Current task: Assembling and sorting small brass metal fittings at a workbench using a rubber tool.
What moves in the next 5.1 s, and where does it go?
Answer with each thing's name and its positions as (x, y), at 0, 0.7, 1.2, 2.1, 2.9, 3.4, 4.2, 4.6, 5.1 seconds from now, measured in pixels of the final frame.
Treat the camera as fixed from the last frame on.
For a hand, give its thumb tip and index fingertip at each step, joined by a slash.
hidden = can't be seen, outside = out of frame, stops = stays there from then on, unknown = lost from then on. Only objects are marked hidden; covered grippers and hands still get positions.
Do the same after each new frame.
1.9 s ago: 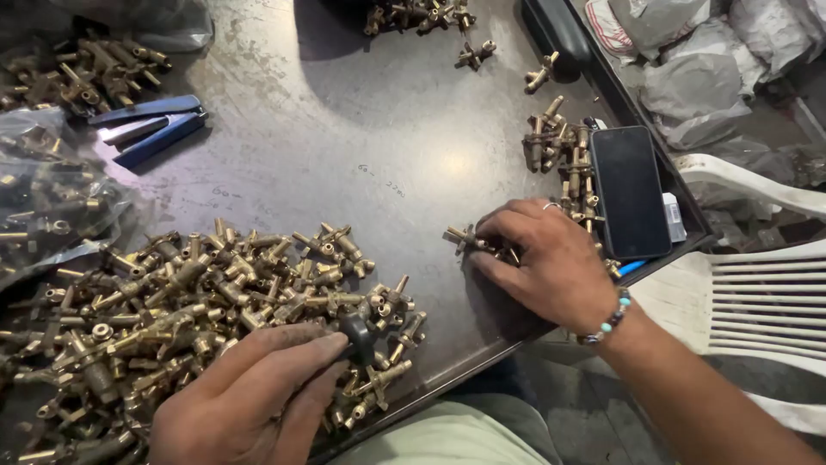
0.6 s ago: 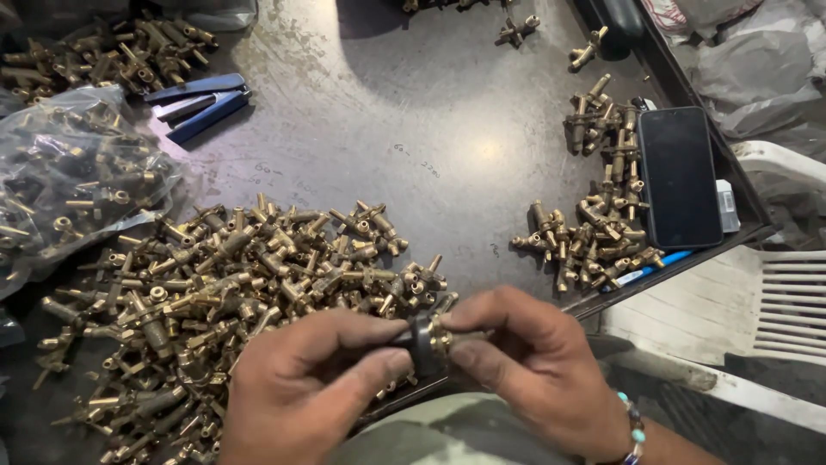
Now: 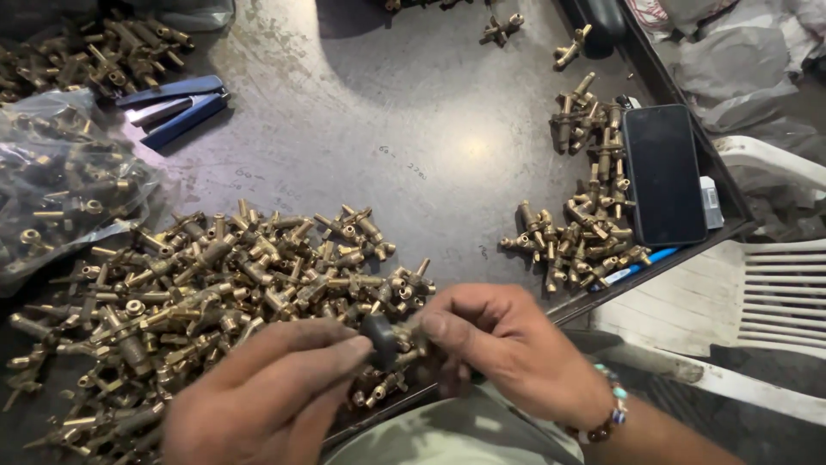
black rubber knob tool: (379, 341) (277, 318) (291, 316) (402, 346) (391, 348) (312, 322) (400, 340) (397, 362) (392, 390)
brass valve fitting: (530, 222) (544, 201) (449, 316) (430, 338) (414, 344) hidden hidden hidden hidden
brass valve fitting: (520, 243) (520, 243) (520, 243) (520, 243) (520, 243) (488, 233) (442, 323) (430, 350) (416, 391)
left hand: (353, 371)/(361, 347) (252, 350)/(246, 322) (272, 340)/(258, 306) (372, 372)/(375, 348) (368, 372)/(360, 337) (298, 352)/(294, 320) (380, 373)/(373, 345) (375, 392)/(367, 358) (357, 388)/(365, 366)
right hand: (434, 321)/(422, 344) (551, 221)/(549, 199) (473, 319)/(462, 293) (452, 335)/(440, 328) (430, 340)/(420, 329) (480, 241)/(491, 212) (471, 311)/(457, 312) (451, 358)/(448, 342) (431, 401)/(435, 380)

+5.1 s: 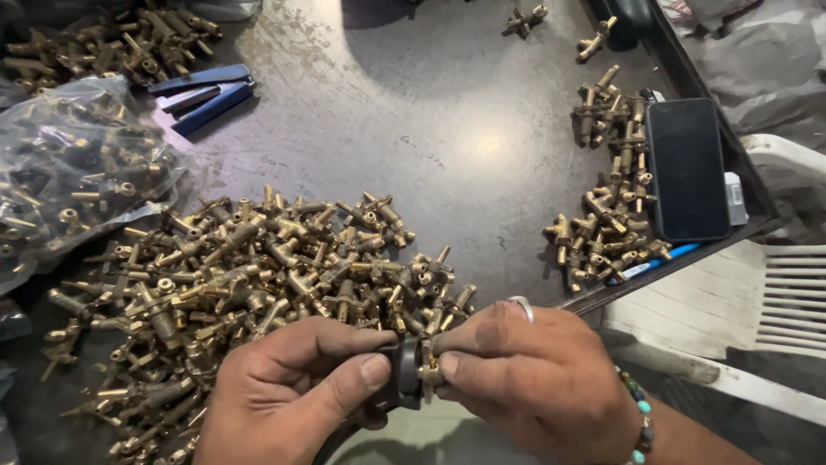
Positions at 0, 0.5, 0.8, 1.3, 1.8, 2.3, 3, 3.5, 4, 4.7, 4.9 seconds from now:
black rubber knob tool: (404, 373) (400, 325) (306, 292) (349, 298) (437, 305) (446, 315) (410, 351) (404, 322) (289, 297) (332, 292) (413, 310)
brass valve fitting: (432, 369) (424, 315) (400, 266) hidden hidden hidden hidden hidden hidden hidden hidden
brass valve fitting: (560, 236) (560, 236) (560, 236) (513, 244) (486, 287) (475, 310) (440, 346) (428, 315) hidden hidden hidden
brass valve fitting: hidden hidden hidden hidden hidden hidden (573, 265) (573, 265) (567, 263) (492, 295) (467, 303)
left hand: (370, 370)/(378, 350) (376, 351)/(377, 329) (291, 324)/(278, 299) (331, 328)/(323, 296) (414, 334)/(409, 302) (425, 343)/(425, 312) (378, 346)/(392, 335) (380, 351)/(381, 322) (270, 332)/(263, 301) (302, 325)/(292, 287) (387, 334)/(381, 302)
right hand: (445, 382)/(450, 360) (437, 306)/(431, 310) (448, 294)/(445, 233) (527, 252)/(524, 230) (518, 295)/(501, 278) (496, 309)/(473, 308) (457, 359)/(456, 337) (450, 304)/(437, 305) (561, 275)/(578, 254) (519, 307)/(504, 278) (495, 299)/(471, 303)

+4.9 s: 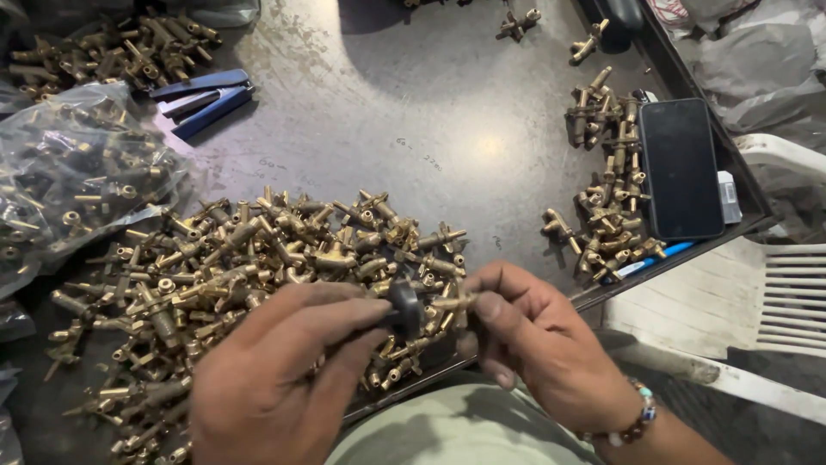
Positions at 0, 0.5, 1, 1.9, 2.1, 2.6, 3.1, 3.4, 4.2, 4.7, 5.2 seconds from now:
black rubber knob tool: (404, 310) (431, 323) (425, 347) (359, 296) (332, 283) (400, 311) (444, 317) (445, 315) (431, 314) (429, 329) (410, 355)
brass valve fitting: (460, 304) (455, 314) (451, 343) (432, 278) hidden hidden hidden hidden hidden hidden hidden
brass valve fitting: (561, 229) (561, 229) (561, 229) (562, 219) (562, 217) (529, 252) (477, 290) (475, 293) (457, 308) (460, 319) (435, 352)
left hand: (378, 334)/(373, 303) (412, 353)/(416, 326) (408, 382)/(400, 342) (338, 324)/(331, 293) (313, 313)/(304, 277) (382, 338)/(377, 308) (426, 343)/(421, 310) (423, 336)/(421, 309) (409, 332)/(404, 301) (410, 351)/(404, 319) (381, 359)/(389, 348)
right hand: (487, 300)/(465, 304) (468, 304)/(458, 336) (458, 356)/(450, 340) (490, 264)/(503, 227) (550, 219)/(573, 197) (541, 245)/(533, 220) (494, 255)/(477, 283) (489, 255)/(479, 290) (474, 278)/(462, 316) (467, 317)/(453, 328) (447, 375)/(444, 334)

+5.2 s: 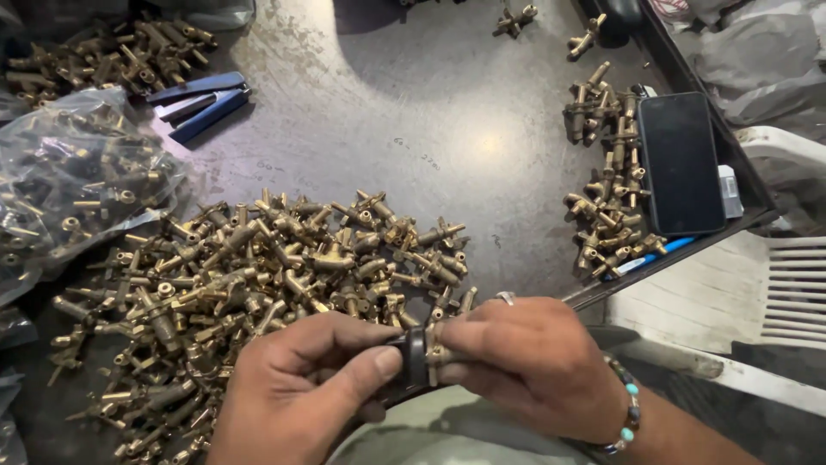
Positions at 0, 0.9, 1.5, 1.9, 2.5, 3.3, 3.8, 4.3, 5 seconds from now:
black rubber knob tool: (413, 357) (286, 300) (342, 300) (342, 306) (425, 317) (436, 334) (429, 367) (401, 338) (290, 291)
brass valve fitting: hidden hidden hidden (534, 254) (486, 296) (470, 326) (449, 366) (435, 328) hidden
brass valve fitting: hidden (593, 202) (556, 206) (559, 209) (559, 209) (559, 209) (559, 209) (559, 209) (565, 177)
left hand: (384, 361)/(392, 349) (273, 332)/(261, 306) (323, 329)/(314, 295) (323, 332)/(311, 301) (408, 345)/(397, 311) (413, 354)/(412, 325) (405, 376)/(411, 356) (373, 362)/(378, 339) (271, 325)/(262, 286)
right hand: (451, 376)/(447, 335) (425, 308)/(426, 224) (541, 226)/(546, 191) (546, 269)/(550, 240) (521, 298)/(509, 279) (475, 343)/(471, 320) (465, 374)/(461, 357) (438, 335)/(426, 325) (549, 195)/(564, 183)

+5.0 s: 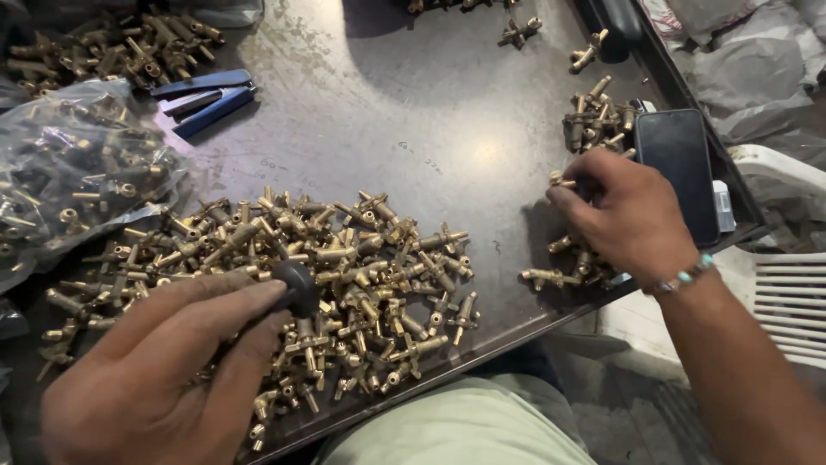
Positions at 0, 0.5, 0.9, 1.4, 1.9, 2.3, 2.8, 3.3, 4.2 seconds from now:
black rubber knob tool: (296, 288) (440, 321) (445, 336) (426, 365) (409, 336) (302, 304) (336, 301) (448, 326) (447, 337)
brass valve fitting: (568, 183) (480, 311) (478, 330) (452, 362) (439, 328) (393, 272) hidden hidden hidden
brass valve fitting: (547, 278) (547, 278) (547, 278) (547, 278) (547, 278) (547, 278) (555, 273) (490, 297) (469, 330)
left hand: (275, 321)/(268, 282) (416, 354)/(415, 316) (419, 366)/(426, 337) (405, 386)/(405, 345) (383, 361)/(383, 327) (285, 336)/(277, 307) (318, 328)/(310, 296) (426, 349)/(424, 321) (421, 364)/(426, 338)
right hand: (551, 200)/(566, 189) (509, 303)/(501, 289) (493, 333)/(485, 320) (467, 377)/(473, 348) (443, 333)/(436, 322) (426, 319)/(411, 262) (535, 283)/(555, 267) (520, 274)/(510, 292) (478, 321)/(479, 344)

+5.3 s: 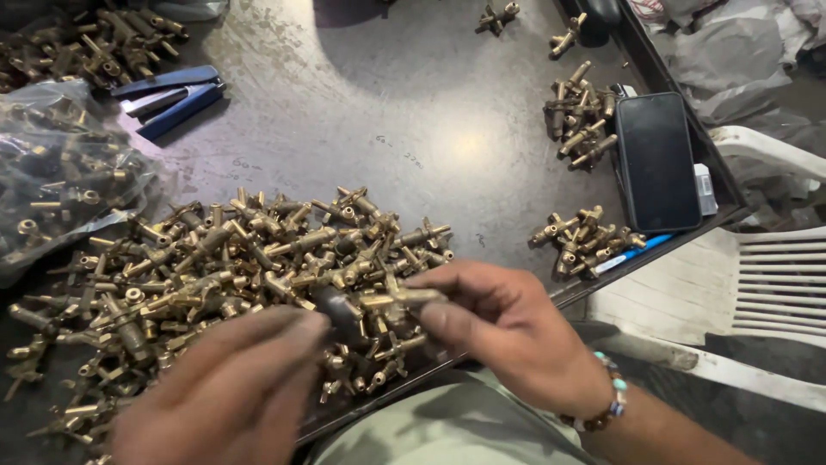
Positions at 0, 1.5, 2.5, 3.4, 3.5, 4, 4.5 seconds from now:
black rubber knob tool: (338, 315) (431, 333) (401, 348) (306, 308) (309, 306) (334, 305) (413, 317)
brass valve fitting: (552, 230) (462, 324) (423, 344) (334, 246) (334, 246) hidden hidden
brass valve fitting: (568, 252) (568, 252) (568, 252) (568, 252) (554, 252) (505, 254) (490, 284)
left hand: (319, 354)/(313, 320) (410, 357)/(408, 326) (372, 366)/(376, 335) (290, 337)/(274, 310) (294, 335)/(273, 311) (317, 328)/(301, 298) (397, 343)/(388, 312)
right hand: (426, 315)/(411, 302) (476, 320)/(462, 312) (440, 365)/(440, 338) (453, 308)/(446, 248) (524, 268)/(520, 234) (516, 273)/(530, 258) (500, 305)/(487, 274)

